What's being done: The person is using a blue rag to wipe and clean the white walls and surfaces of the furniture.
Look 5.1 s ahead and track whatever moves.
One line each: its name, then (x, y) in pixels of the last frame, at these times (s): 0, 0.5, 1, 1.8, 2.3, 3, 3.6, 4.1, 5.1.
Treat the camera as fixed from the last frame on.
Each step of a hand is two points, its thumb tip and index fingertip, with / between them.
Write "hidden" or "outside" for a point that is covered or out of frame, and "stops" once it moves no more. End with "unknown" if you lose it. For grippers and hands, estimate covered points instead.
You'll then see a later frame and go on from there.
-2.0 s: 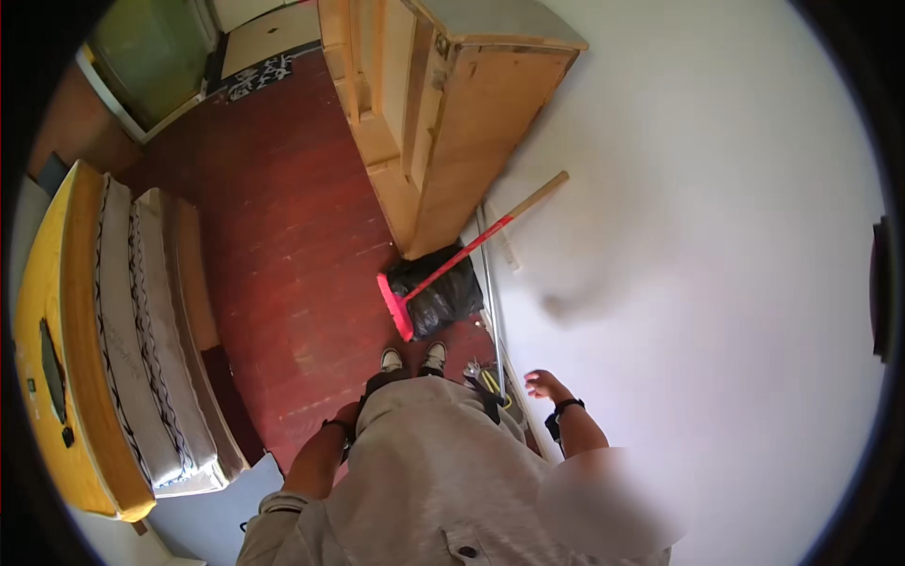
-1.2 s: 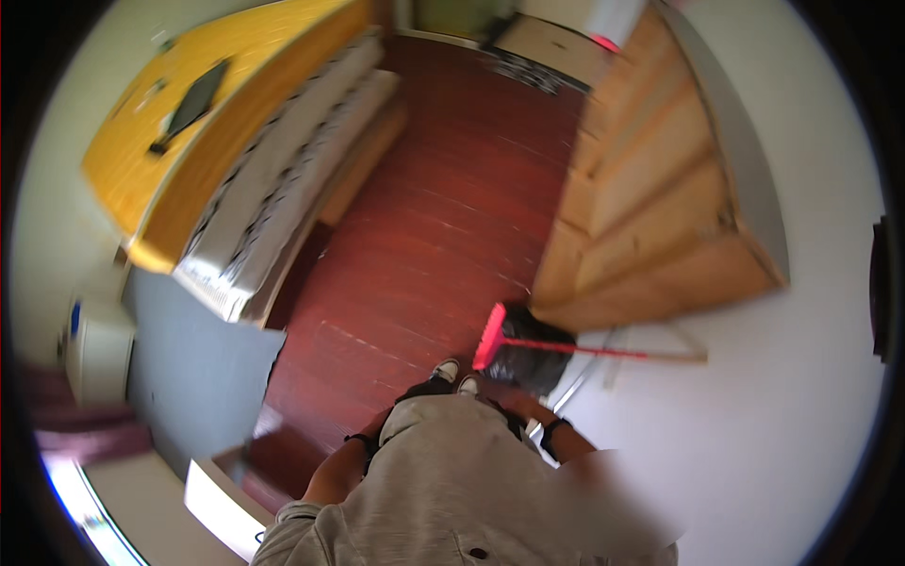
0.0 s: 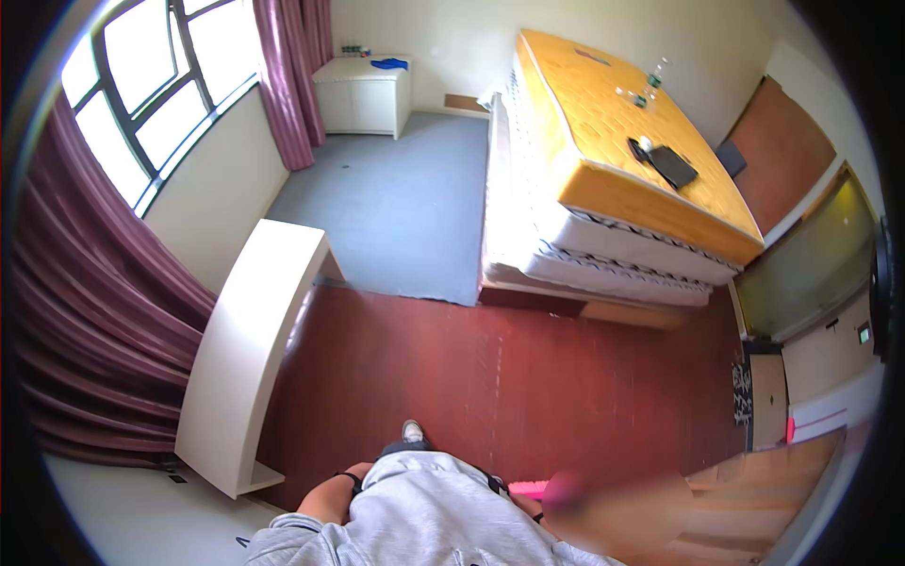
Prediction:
left hand: (380, 465)/(386, 471) (348, 457)/(358, 461) (324, 362)/(331, 369) (317, 269)/(321, 276) (324, 213)/(326, 220) (326, 141)/(323, 148) (324, 115)/(323, 125) (320, 124)/(321, 132) (357, 69)/(365, 64)
right hand: (497, 491)/(491, 495) (461, 421)/(466, 421) (433, 336)/(433, 338) (423, 264)/(425, 268) (392, 195)/(387, 198) (378, 149)/(374, 153) (377, 112)/(379, 114) (377, 74)/(377, 71) (386, 57)/(386, 59)

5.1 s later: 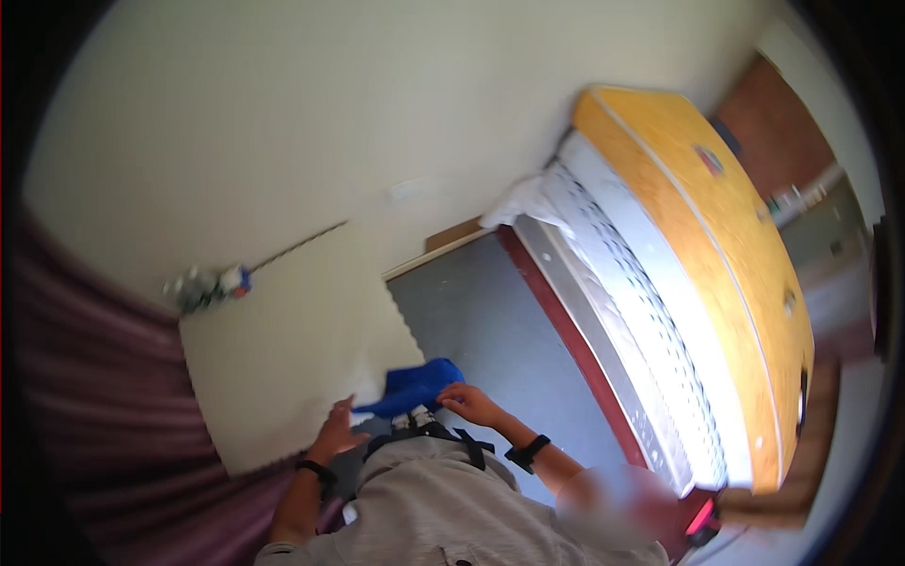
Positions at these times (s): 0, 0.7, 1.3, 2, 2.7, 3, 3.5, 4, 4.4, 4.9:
blue rag: (414, 386) (507, 393) (553, 323) (587, 172) (549, 39) (536, 34) (565, 53) (517, 33) (388, 43) (411, 22)
left hand: (367, 437)/(351, 396) (445, 385)/(448, 366) (496, 325)/(503, 316) (552, 199)/(540, 199) (521, 61)/(520, 55) (522, 59)/(530, 53) (547, 67)/(544, 62) (507, 43)/(501, 30) (371, 54)/(350, 39) (407, 32)/(388, 9)
right hand: (444, 405)/(438, 400) (547, 383)/(533, 354) (548, 344)/(531, 329) (594, 177)/(586, 182) (526, 35)/(539, 22) (524, 41)/(523, 26) (551, 72)/(555, 59) (529, 75)/(529, 59) (403, 71)/(400, 50) (421, 47)/(420, 27)

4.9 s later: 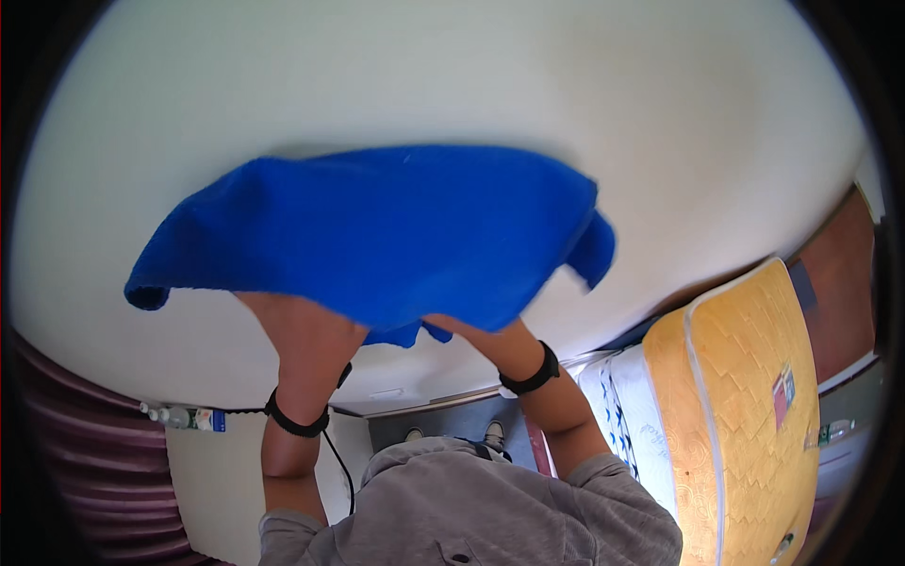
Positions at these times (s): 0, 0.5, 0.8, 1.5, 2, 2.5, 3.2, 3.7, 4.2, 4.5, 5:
blue rag: (389, 233) (653, 206) (661, 245) (324, 218) (243, 289) (366, 305) (147, 311) (86, 359) (113, 383) (142, 391) (136, 349)
left hand: (368, 274)/(318, 223) (646, 242)/(654, 218) (642, 263)/(656, 250) (261, 260)/(250, 236) (205, 298)/(193, 283) (309, 319)/(304, 293) (121, 326)/(118, 318) (76, 354)/(65, 346) (101, 372)/(97, 369) (119, 385)/(124, 382) (121, 342)/(95, 340)
right hand: (397, 305)/(407, 247) (646, 229)/(659, 206) (653, 249)/(660, 230) (364, 270)/(374, 227) (289, 316)/(293, 266) (394, 328)/(415, 300) (204, 345)/(192, 331) (109, 389)/(97, 380) (144, 393)/(140, 388) (177, 398)/(173, 394) (162, 368)/(158, 345)

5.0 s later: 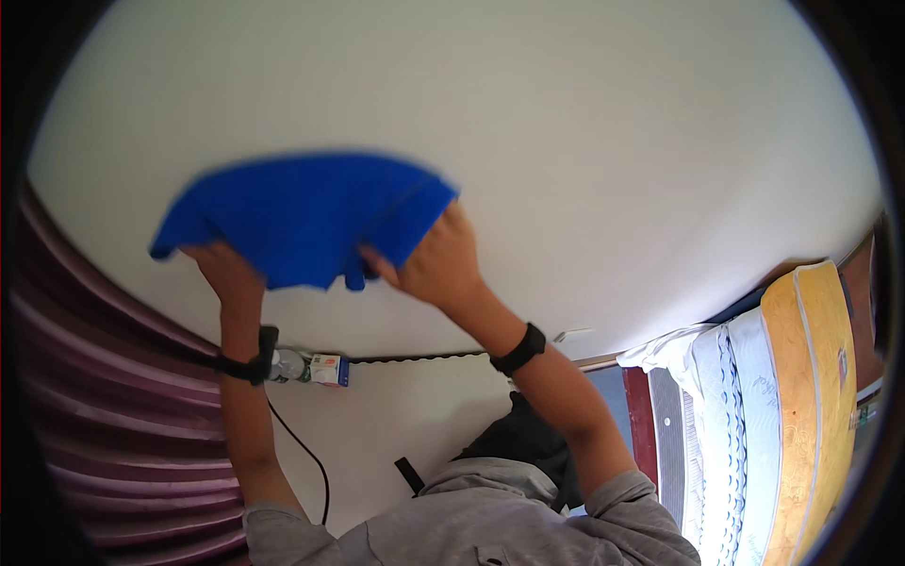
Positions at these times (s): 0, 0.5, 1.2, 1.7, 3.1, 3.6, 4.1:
blue rag: (308, 216) (395, 269) (617, 94) (551, 291) (743, 216) (792, 200) (784, 241)
left hand: (259, 215)/(212, 198) (349, 283)/(321, 258) (511, 87)/(476, 27) (504, 296)/(490, 274) (721, 199)/(724, 176) (786, 198)/(790, 192) (779, 238)/(784, 228)
right hand: (367, 249)/(375, 208) (472, 284)/(462, 270) (686, 153)/(689, 118) (615, 305)/(606, 290) (754, 229)/(755, 211) (792, 219)/(797, 207) (779, 240)/(781, 235)

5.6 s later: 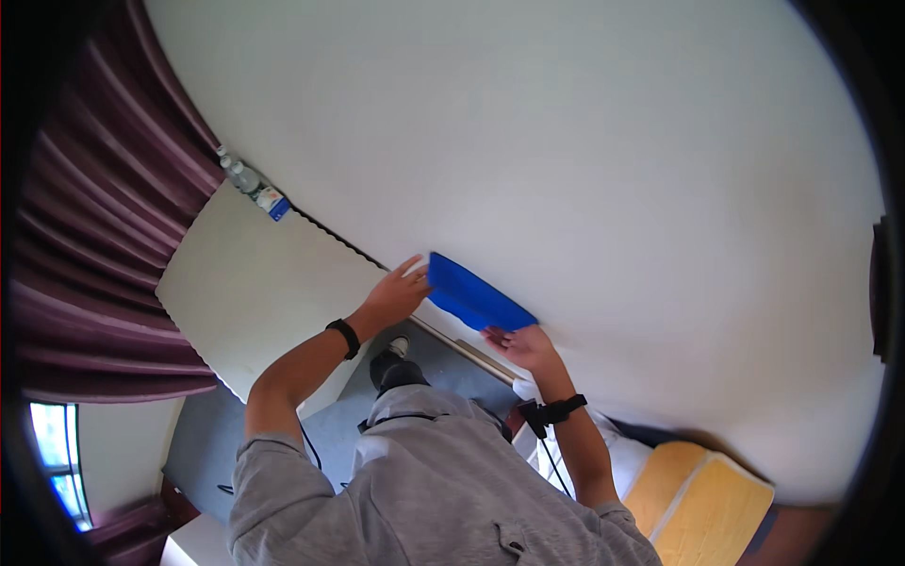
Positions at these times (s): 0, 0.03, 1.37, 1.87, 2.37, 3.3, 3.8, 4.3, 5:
blue rag: (475, 297) (458, 287) (475, 333) (669, 423) (484, 333) (442, 273) (599, 378) (545, 374) (337, 192)
left hand: (419, 296)/(433, 282) (405, 289)/(417, 274) (446, 300)/(451, 304) (562, 382)/(561, 390) (413, 350)/(420, 355) (402, 245)/(412, 220) (314, 331)/(320, 329) (372, 309)/(375, 310) (332, 192)/(340, 189)
right hand: (510, 313)/(497, 316) (493, 305)/(479, 308) (516, 332)/(508, 326) (687, 421)/(685, 416) (508, 325)/(501, 317) (532, 284)/(524, 275) (615, 378)/(624, 375) (564, 368)/(574, 369) (347, 184)/(353, 178)

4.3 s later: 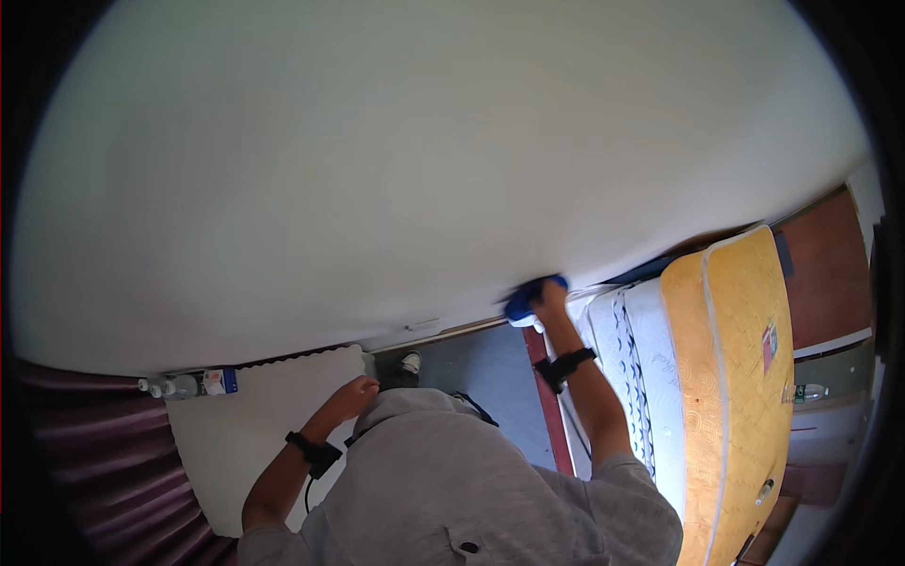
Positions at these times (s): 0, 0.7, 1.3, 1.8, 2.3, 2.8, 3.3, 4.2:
blue rag: (530, 297) (267, 343) (268, 362) (311, 288) (276, 323) (286, 349) (262, 367) (191, 386)
left hand: (375, 387)/(375, 383) (258, 342)/(260, 333) (220, 363)/(222, 356) (238, 333)/(233, 315) (224, 318)/(240, 314) (250, 343)/(256, 336) (237, 365)/(243, 358) (171, 382)/(164, 377)
right hand: (539, 281)/(545, 274) (280, 336)/(273, 323) (291, 355)/(289, 335) (367, 297)/(371, 283) (305, 335)/(316, 317) (304, 335)/(311, 329) (276, 361)/(272, 350) (196, 392)/(187, 377)

